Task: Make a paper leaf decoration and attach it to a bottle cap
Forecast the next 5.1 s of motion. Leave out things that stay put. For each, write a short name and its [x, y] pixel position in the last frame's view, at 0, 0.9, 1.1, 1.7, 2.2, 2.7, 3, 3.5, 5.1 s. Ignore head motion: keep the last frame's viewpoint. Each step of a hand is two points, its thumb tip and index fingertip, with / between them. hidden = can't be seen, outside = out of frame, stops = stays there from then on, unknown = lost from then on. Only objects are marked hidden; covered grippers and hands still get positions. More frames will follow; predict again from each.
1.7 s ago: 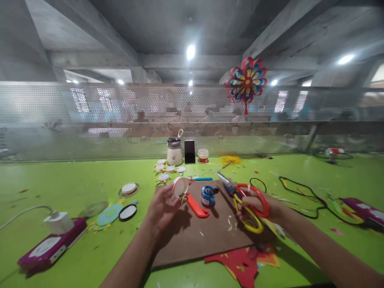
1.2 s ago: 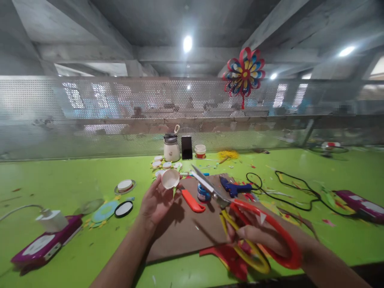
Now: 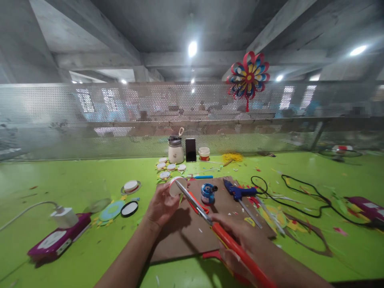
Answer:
red and yellow handled scissors: [216, 227] [212, 228] [212, 228] [213, 227] [215, 230] [214, 231] [217, 231] [218, 232] [225, 231]
right hand: [222, 261]/[202, 233] [217, 262]/[201, 226] [214, 271]/[198, 227] [210, 249]/[201, 231] [214, 260]/[205, 233] [210, 253]/[204, 236] [212, 243]/[205, 233] [221, 263]/[206, 233] [222, 244]/[211, 237]

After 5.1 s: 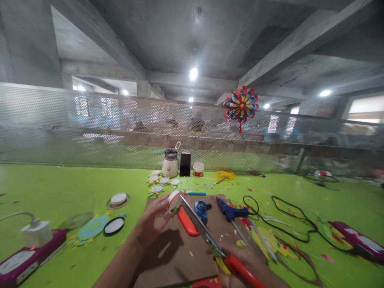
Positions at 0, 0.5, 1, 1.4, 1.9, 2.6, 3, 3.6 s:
red and yellow handled scissors: [221, 253] [220, 254] [217, 252] [218, 253] [222, 258] [223, 263] [221, 265] [221, 271]
left hand: [168, 200]/[176, 193] [165, 196]/[175, 193] [160, 193]/[173, 189] [165, 199]/[177, 194] [169, 205]/[178, 196] [170, 206]/[180, 197] stops
right hand: [218, 267]/[206, 259] [213, 267]/[202, 254] [213, 274]/[207, 272] [216, 275]/[210, 271] [221, 279]/[213, 279] outside/[206, 267] [221, 281]/[205, 255] [219, 287]/[204, 262]

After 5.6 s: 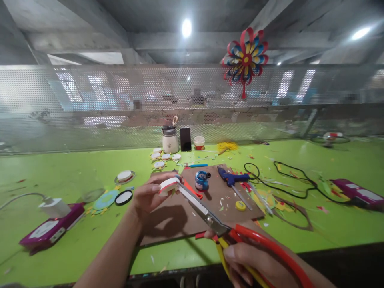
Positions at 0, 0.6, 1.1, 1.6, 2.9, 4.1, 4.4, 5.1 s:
red and yellow handled scissors: [227, 233] [225, 233] [223, 235] [220, 237] [222, 238] [212, 229] [212, 230] [214, 233]
left hand: [158, 188]/[176, 176] [160, 189]/[178, 176] [161, 189]/[178, 176] [161, 191]/[179, 177] [161, 191]/[179, 178] [161, 180]/[174, 174] [162, 180]/[175, 175] [162, 182]/[176, 176]
right hand: [231, 249]/[232, 278] [225, 256]/[208, 248] [223, 253]/[213, 258] [219, 259]/[205, 258] [217, 260]/[203, 248] [209, 243]/[221, 275] [207, 245]/[204, 259] [208, 253]/[200, 229]

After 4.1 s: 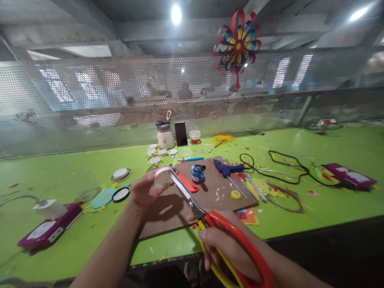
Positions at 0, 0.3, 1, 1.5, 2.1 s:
right hand: [202, 232]/[213, 260] [199, 234]/[197, 247] [199, 241]/[194, 219] [199, 241]/[191, 230] [204, 238]/[222, 267]

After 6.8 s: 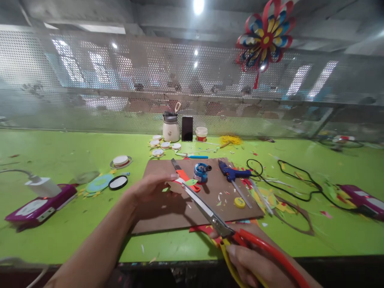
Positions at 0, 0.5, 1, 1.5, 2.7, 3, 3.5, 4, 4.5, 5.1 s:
red and yellow handled scissors: hidden [236, 227] [219, 217] [213, 208] [213, 214] [218, 215] [219, 213] stops
white and red cap with paper leaf: [174, 182] [175, 173] [177, 168] [172, 158] [175, 157] [178, 160] stops
left hand: [178, 176]/[179, 181] [167, 176]/[181, 168] [176, 178]/[182, 160] [175, 169]/[173, 149] [175, 171]/[172, 148] [176, 174]/[174, 152] [178, 175]/[177, 154] stops

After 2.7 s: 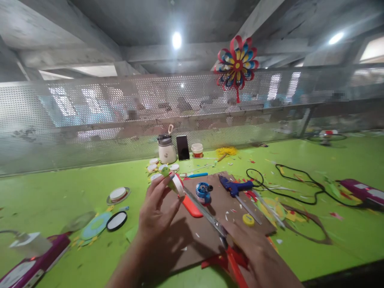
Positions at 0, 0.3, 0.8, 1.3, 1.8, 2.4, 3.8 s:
red and yellow handled scissors: [226, 242] [231, 242] [231, 239] [232, 239] [233, 240] [234, 238] [238, 242]
white and red cap with paper leaf: [176, 184] [179, 187] [180, 189] [179, 190] [180, 188] [180, 190] [185, 193]
left hand: [178, 199]/[172, 176] [180, 202]/[174, 178] [182, 203]/[178, 181] [181, 204]/[176, 180] [181, 203]/[175, 180] [182, 204]/[177, 181] [187, 205]/[184, 182]
right hand: [235, 257]/[215, 219] [243, 256]/[219, 220] [243, 254]/[219, 220] [237, 253]/[217, 224] [241, 253]/[222, 221] [244, 254]/[224, 221] [240, 253]/[218, 237]

